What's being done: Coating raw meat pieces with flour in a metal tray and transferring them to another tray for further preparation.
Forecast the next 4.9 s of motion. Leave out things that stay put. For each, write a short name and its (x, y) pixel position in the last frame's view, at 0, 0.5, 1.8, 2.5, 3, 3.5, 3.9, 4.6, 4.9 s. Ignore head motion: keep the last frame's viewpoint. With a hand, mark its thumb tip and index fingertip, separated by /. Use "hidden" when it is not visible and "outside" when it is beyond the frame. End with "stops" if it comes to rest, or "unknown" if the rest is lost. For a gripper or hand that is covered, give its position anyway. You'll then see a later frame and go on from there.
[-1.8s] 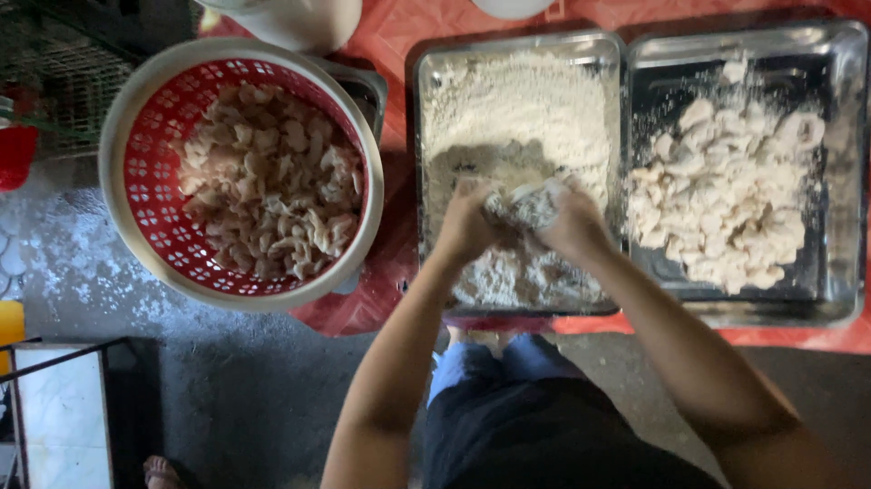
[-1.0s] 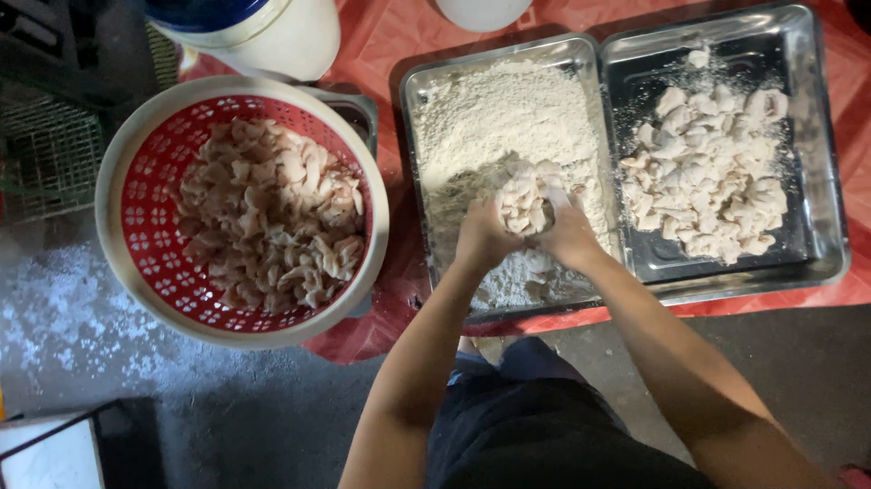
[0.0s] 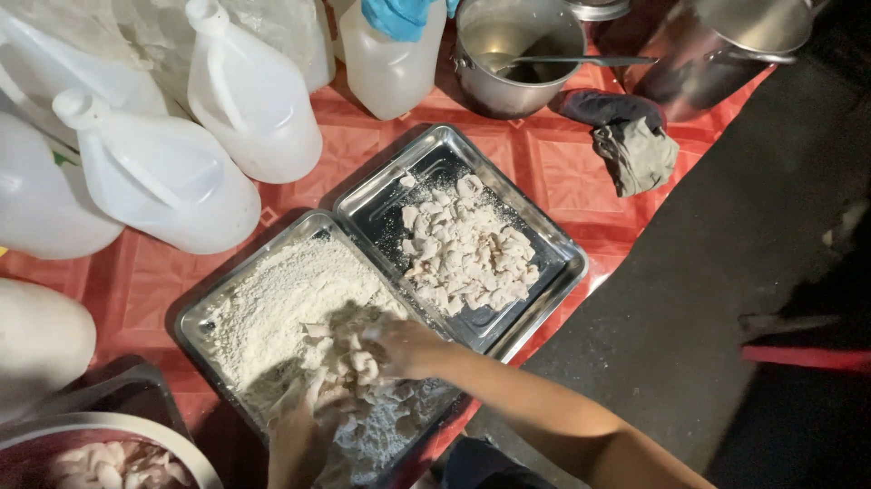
handful of floured meat pieces: (340, 361) (354, 370) (355, 383) (358, 373) (365, 380) (341, 374) (345, 367) (331, 352) (341, 358)
left hand: (355, 405)/(337, 373) (356, 412)/(327, 384) (353, 393)/(336, 378) (348, 404)/(328, 382) (353, 420)/(326, 386) (347, 414)/(320, 395) (325, 397)/(320, 389) (355, 377)/(309, 351) (339, 394)/(321, 367)
right hand: (387, 380)/(363, 340) (403, 356)/(387, 339) (384, 390)/(351, 365) (385, 385)/(375, 353) (389, 388)/(374, 350) (356, 368)/(335, 334) (377, 356)/(378, 334) (341, 362)/(317, 332) (371, 378)/(350, 339)

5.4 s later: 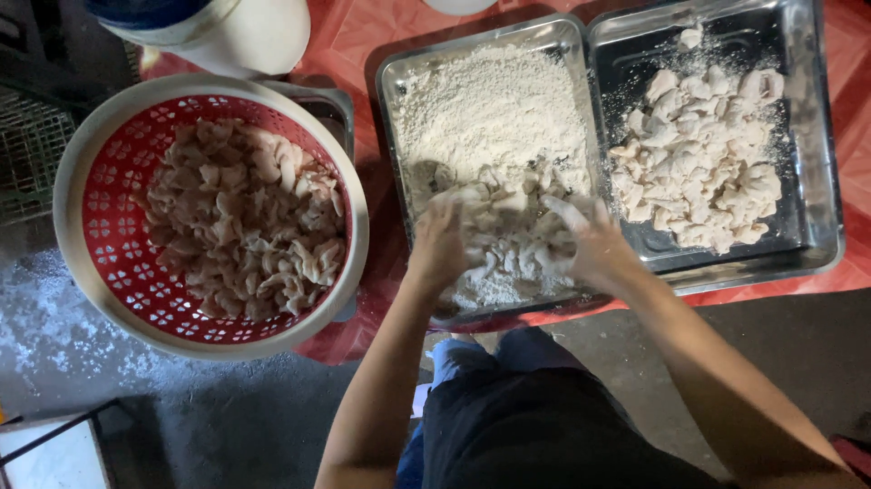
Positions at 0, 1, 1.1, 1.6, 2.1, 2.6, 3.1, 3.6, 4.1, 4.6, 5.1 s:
handful of floured meat pieces: (512, 224) (509, 190) (510, 186) (514, 215) (502, 188) (515, 201) (511, 203) (503, 202) (512, 214) (506, 200) (507, 203)
left hand: (492, 249)/(484, 207) (499, 225)/(481, 188) (485, 210)/(480, 186) (499, 246)/(491, 212) (497, 238)/(472, 182) (484, 216)/(493, 190) (502, 220)/(491, 193) (488, 237)/(475, 193) (488, 234)/(485, 201) (497, 229)/(481, 178) (492, 212)/(470, 188)
right hand: (540, 255)/(545, 210) (534, 215)/(537, 175) (546, 220)/(550, 185) (535, 214)/(548, 206) (535, 210)/(500, 139) (551, 209)/(534, 179) (526, 228)/(536, 178) (535, 221)/(532, 171) (554, 250)/(553, 214) (527, 228)/(527, 169) (533, 221)/(534, 186)

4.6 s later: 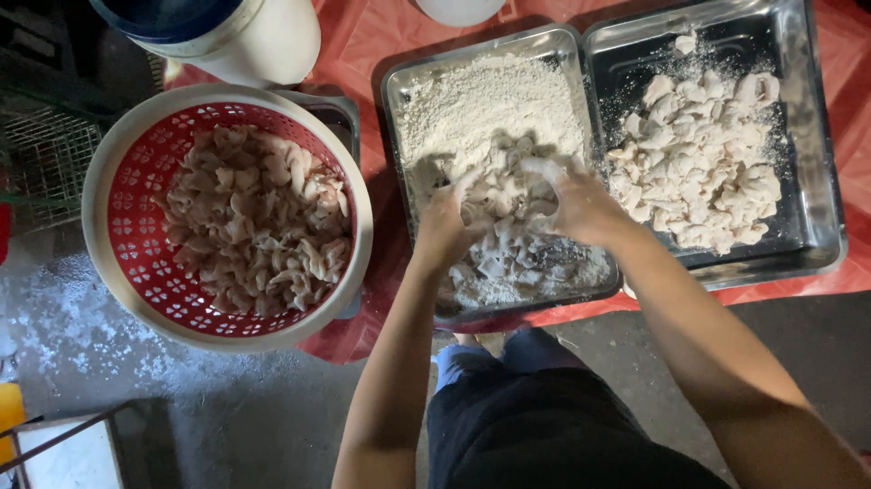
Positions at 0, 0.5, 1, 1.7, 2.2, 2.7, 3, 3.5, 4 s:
handful of floured meat pieces: (506, 201) (507, 203) (508, 208) (678, 146) (703, 115) (699, 136) (705, 171) hidden hidden
left hand: (498, 228)/(483, 181) (493, 212)/(472, 191) (487, 189)/(478, 190) (691, 120)/(667, 110) (687, 174)/(704, 133) (680, 85)/(659, 56) (699, 194)/(715, 169) (501, 247)/(502, 229) (476, 205)/(453, 164)
right hand: (526, 227)/(526, 171) (531, 219)/(533, 187) (505, 211)/(506, 202) (686, 135)/(684, 139) (682, 155)/(689, 129) (719, 180)/(722, 146) (714, 197)/(727, 175) (493, 193)/(490, 153) (531, 180)/(516, 159)

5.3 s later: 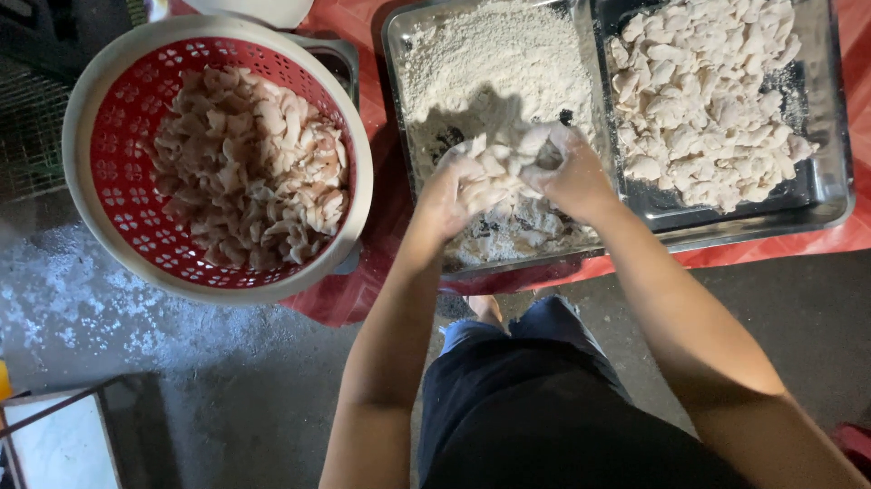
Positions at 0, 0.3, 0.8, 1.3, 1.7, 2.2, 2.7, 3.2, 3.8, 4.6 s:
handful of floured meat pieces: (501, 168) (523, 157) (529, 154) (524, 153) (552, 159) (512, 154) (588, 127) (697, 96) hidden hidden
handful of floured meat pieces: hidden hidden hidden hidden hidden hidden hidden hidden (525, 175) (507, 177)
left hand: (481, 164)/(478, 163) (518, 127)/(517, 135) (492, 132)/(497, 139) (521, 135)/(521, 147) (553, 135)/(541, 108) (515, 123)/(519, 136) (601, 145)/(590, 145) (695, 52)/(686, 51) (518, 193)/(508, 146) (490, 226)/(485, 200)
right hand: (514, 178)/(535, 144) (530, 129)/(539, 129) (540, 137)/(526, 136) (522, 154)/(509, 147) (571, 129)/(535, 128) (535, 148)/(516, 141) (611, 130)/(597, 127) (699, 125)/(704, 105) (555, 203)/(554, 191) (514, 164)/(525, 145)

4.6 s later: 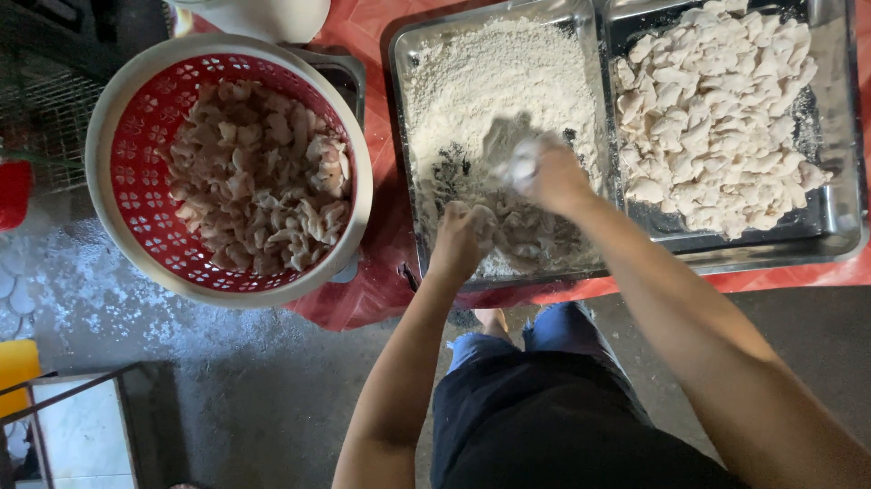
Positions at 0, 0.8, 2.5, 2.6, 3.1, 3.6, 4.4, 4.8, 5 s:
handful of floured meat pieces: (506, 197) (527, 190) (667, 96) (718, 85) hidden hidden hidden hidden hidden
handful of floured meat pieces: hidden hidden hidden hidden (514, 228) (519, 226) (513, 222) (542, 206) (550, 203)
left hand: (488, 244)/(484, 219) (490, 204)/(478, 189) (688, 87)/(662, 67) (731, 31)/(689, 24) (500, 187)/(471, 164) (497, 226)/(492, 207) (494, 216)/(484, 215) (514, 236)/(505, 202) (515, 231)/(509, 206)
right hand: (512, 186)/(525, 166) (546, 192)/(539, 167) (650, 120)/(654, 120) (717, 103)/(742, 88) (656, 161)/(689, 144) (549, 248)/(543, 224) (530, 248)/(535, 219) (551, 228)/(556, 195) (560, 215)/(562, 188)

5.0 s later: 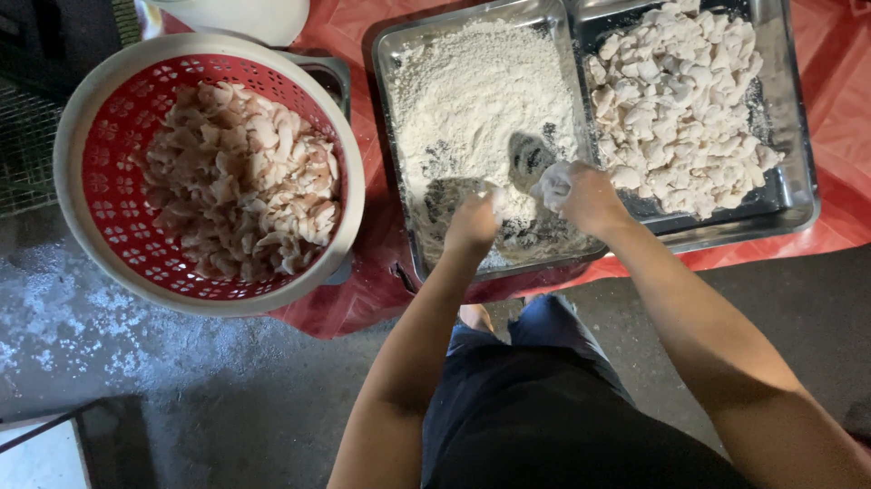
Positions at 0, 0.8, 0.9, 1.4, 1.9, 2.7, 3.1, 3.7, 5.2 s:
handful of floured meat pieces: (536, 193) (650, 132) (656, 129) (699, 134) (667, 182) hidden hidden hidden hidden
handful of raw pink meat pieces: hidden hidden hidden hidden hidden hidden hidden (243, 190) (212, 167)
left hand: (503, 223)/(495, 200) (673, 178)/(658, 149) (674, 171)/(656, 147) (701, 109)/(682, 72) (638, 228)/(644, 199) (579, 173)/(564, 150) (258, 225)/(199, 190) (263, 222)/(219, 181) (252, 201)/(192, 149)
right hand: (548, 201)/(547, 177) (662, 131)/(669, 113) (669, 138)/(675, 119) (720, 213)/(724, 180) (674, 199)/(676, 176) (708, 122)/(732, 118) (385, 181)/(356, 148) (243, 204)/(212, 178) (241, 173)/(252, 164)

